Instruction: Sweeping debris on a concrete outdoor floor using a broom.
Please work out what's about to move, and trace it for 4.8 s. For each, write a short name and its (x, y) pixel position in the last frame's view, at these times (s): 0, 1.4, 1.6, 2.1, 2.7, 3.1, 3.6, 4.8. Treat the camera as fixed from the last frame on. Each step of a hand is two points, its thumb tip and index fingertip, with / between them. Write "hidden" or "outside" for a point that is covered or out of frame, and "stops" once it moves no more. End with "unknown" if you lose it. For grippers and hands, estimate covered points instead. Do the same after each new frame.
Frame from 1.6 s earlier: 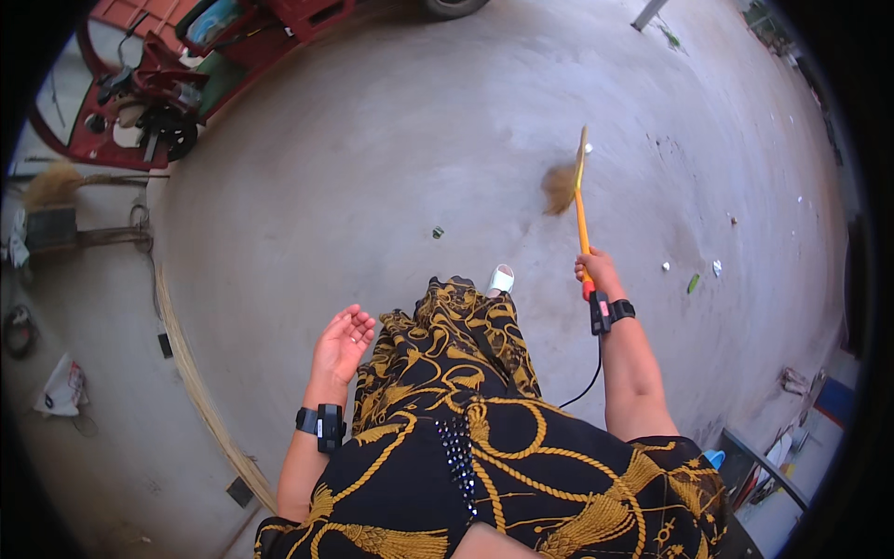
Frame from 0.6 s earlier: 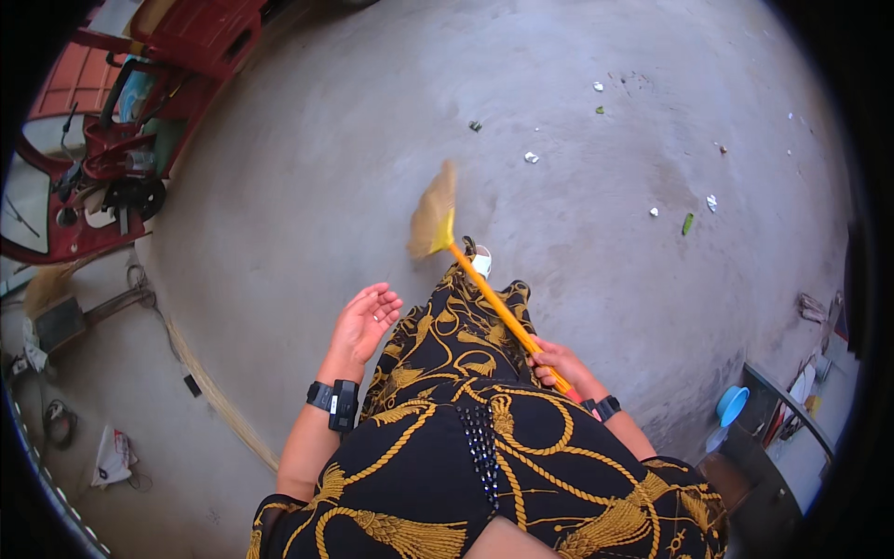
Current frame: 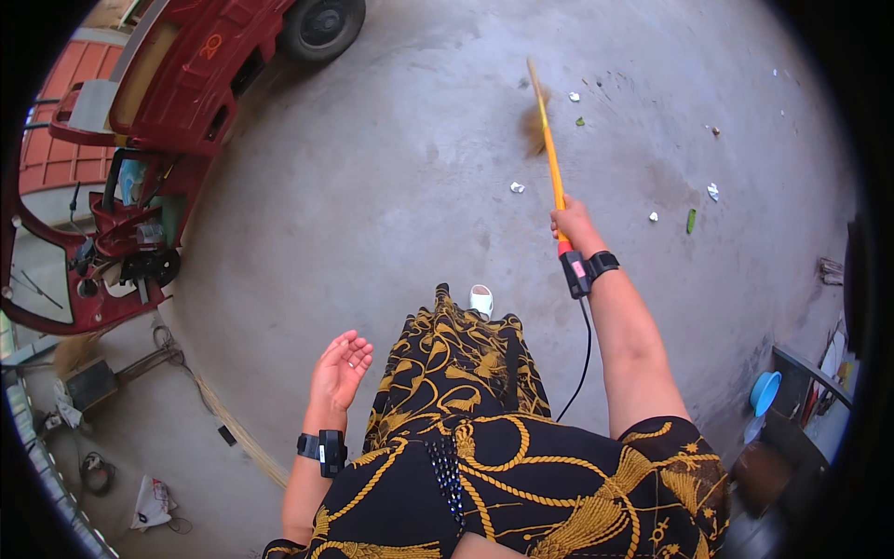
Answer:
straw broom with orange handle: (550, 151) (570, 99) (606, 104) (649, 19) (672, 128) outside (642, 22) (685, 139)
small white paper ball: (515, 186) (515, 186) (515, 186) (685, 34) (684, 46) stops
small white paper ball: (574, 96) (574, 96) (574, 96) (574, 96) (574, 96) outside outside hidden
left hand: (345, 337)/(353, 330) (422, 5)/(432, 9) outside outside outside outside outside outside
right hand: (555, 219)/(555, 205) (606, 190)/(614, 174) (629, 163)/(630, 155) (651, 74)/(655, 84) (630, 140)/(640, 157) (580, 11)/(585, 16) (602, 14)/(612, 29) (649, 122)/(651, 128)

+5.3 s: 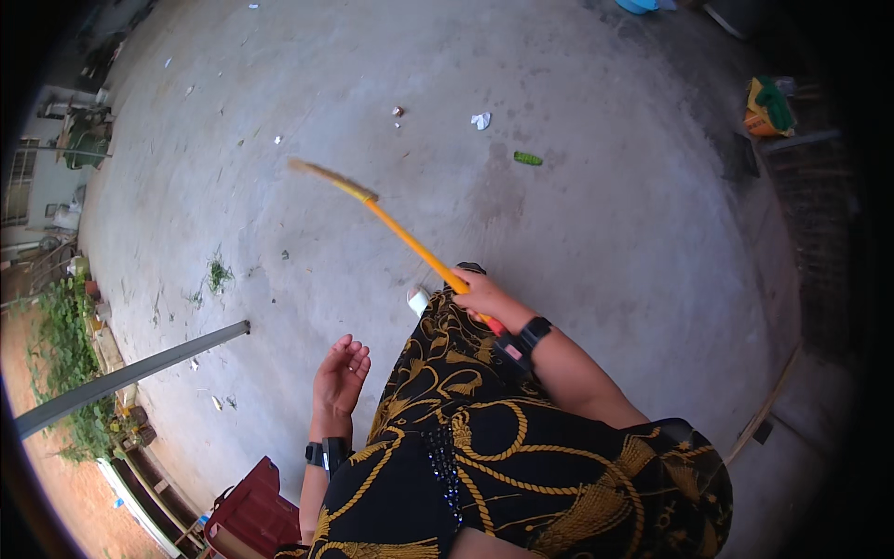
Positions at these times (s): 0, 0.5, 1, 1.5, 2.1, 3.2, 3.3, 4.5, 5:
straw broom with orange handle: (390, 222) (577, 203) (345, 193) (442, 108) (357, 105) (280, 80) (273, 83) (295, 15) outside
green vegetable piece: (528, 158) (528, 158) (308, 184) (194, 273) stops
left hand: (342, 344)/(348, 335) (342, 258)/(350, 254) (295, 240)/(303, 236) (292, 200)/(300, 197) (294, 149)/(301, 147) (222, 107)/(228, 104) (221, 106)/(227, 103) (245, 24)/(250, 23) (239, 28)/(243, 26)
right hand: (459, 297)/(454, 267) (569, 257)/(569, 245) (394, 235)/(391, 221) (469, 168)/(472, 154) (391, 128)/(390, 129) (318, 78)/(319, 79) (313, 75)/(314, 78) (327, 4)/(328, 9) outside

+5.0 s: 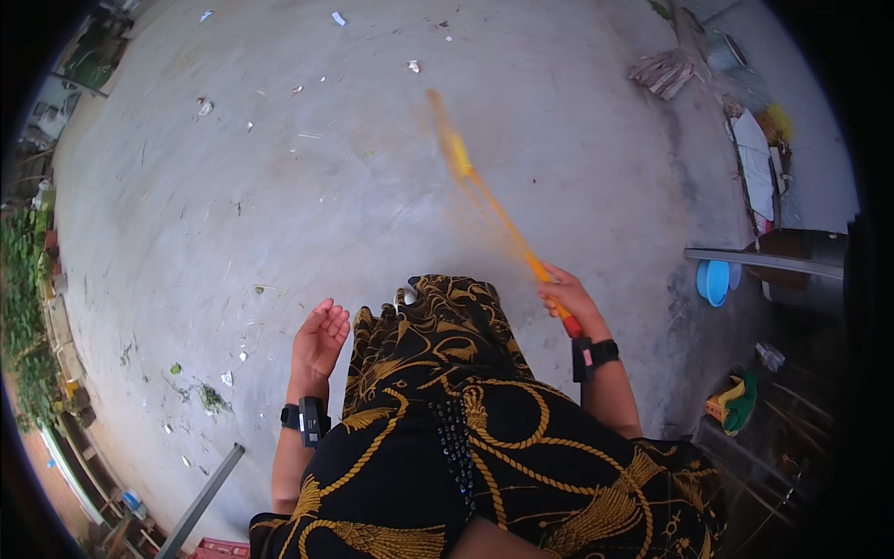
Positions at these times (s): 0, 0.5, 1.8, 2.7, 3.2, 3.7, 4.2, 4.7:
straw broom with orange handle: (486, 196) (559, 201) (487, 100) (564, 26) (400, 15) outside outside outside
left hand: (320, 305)/(329, 298) (337, 273)/(343, 267) (376, 119)/(383, 118) (406, 16)/(410, 18) (368, 20)/(373, 21) (350, 8)/(355, 8) outside outside
right hand: (533, 285)/(530, 262) (572, 226)/(574, 226) (532, 133)/(528, 133) (575, 45)/(576, 46) (452, 21)/(443, 29) outside (535, 3)/(536, 3) outside

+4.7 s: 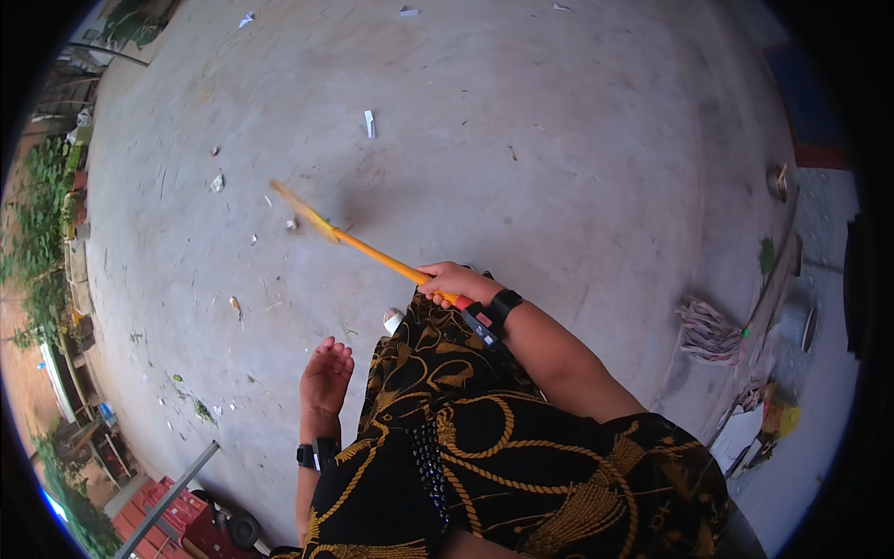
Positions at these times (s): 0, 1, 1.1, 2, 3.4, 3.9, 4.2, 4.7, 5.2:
straw broom with orange handle: (355, 243) (506, 165) (441, 154) (608, 124) (649, 93) outside outside (645, 23) outside
left hand: (326, 347)/(332, 338) (332, 229)/(340, 224) (323, 213)/(331, 207) (342, 113)/(351, 112) (426, 21)/(432, 23) outside outside outside outside
right hand: (427, 286)/(419, 269) (521, 222)/(518, 218) (472, 211)/(469, 208) (605, 165)/(610, 166) (643, 108)/(645, 111) (514, 18)/(505, 24) outside (644, 33)/(644, 36) outside

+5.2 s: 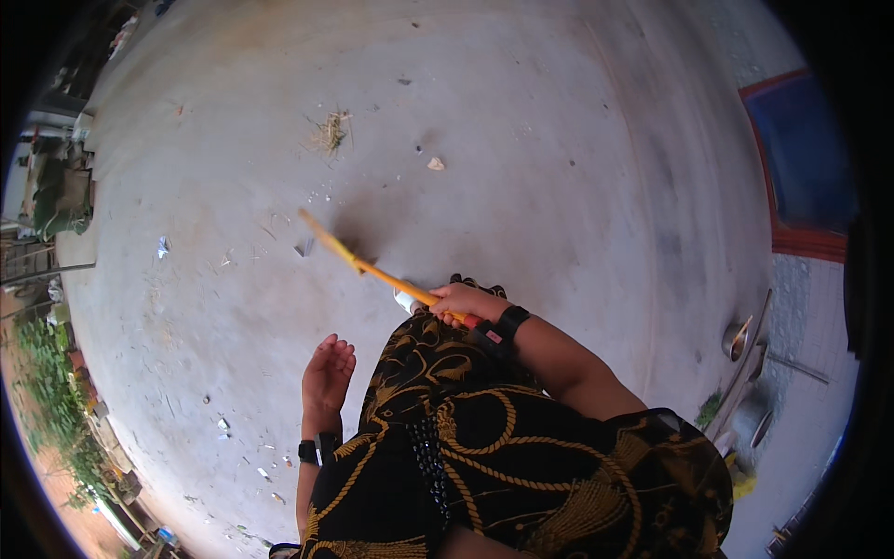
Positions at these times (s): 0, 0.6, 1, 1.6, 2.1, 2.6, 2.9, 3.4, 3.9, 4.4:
straw broom with orange handle: (379, 274) (545, 163) (559, 164) (367, 141) (574, 65) (536, 55) (407, 69) (338, 61) outside (358, 8)
small white tube: (484, 173) (484, 173) (484, 173) (484, 173) (484, 173) (484, 173) (337, 111) (242, 202) stops
tan crumpled lump: (436, 164) (436, 164) (436, 164) (302, 266) (302, 286) stops
clump of dry straw: (332, 133) (332, 133) (332, 133) (332, 133) (332, 133) (332, 133) (326, 131) (278, 182) stops
left hand: (327, 342)/(332, 333) (321, 292)/(328, 284) (369, 281)/(372, 273) (329, 219)/(335, 213) (354, 141)/(361, 137) (399, 91)/(404, 91) (384, 96)/(388, 95) (290, 154)/(292, 148) (290, 112)/(293, 110) (281, 87)/(284, 85)
right hand: (436, 306)/(430, 301) (570, 235)/(573, 216) (570, 199)/(568, 198) (462, 172)/(443, 163) (590, 102)/(593, 96) (554, 88)/(551, 89) (454, 92)/(448, 95) (417, 66)/(403, 64) (502, 19)/(504, 21) (381, 23)/(380, 24)

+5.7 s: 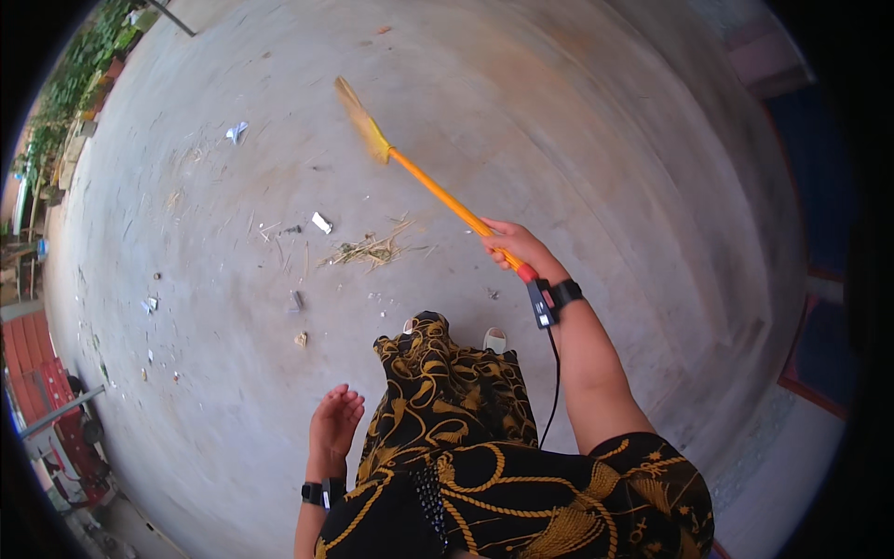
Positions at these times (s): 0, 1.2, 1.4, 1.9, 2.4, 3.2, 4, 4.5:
straw broom with orange handle: (411, 168) (329, 275) (418, 291) (504, 361) (229, 358) (323, 390) (161, 370) (219, 325)
tan crumpled lump: (300, 338) (300, 338) (300, 338) (300, 338) (300, 338) (300, 338) (150, 363) (104, 350)
left hand: (336, 392)/(343, 386) (311, 440)/(315, 431) (326, 452)/(330, 443) (304, 472)/(310, 465) (224, 470)/(228, 464) (237, 482)/(240, 477) (159, 446)/(161, 441) (149, 405)/(152, 400)
right hand: (489, 240)/(483, 218) (403, 321)/(397, 302) (483, 354)/(479, 329) (519, 398)/(521, 392) (267, 377)/(268, 373) (361, 448)/(365, 427) (192, 406)/(198, 391) (230, 373)/(240, 354)

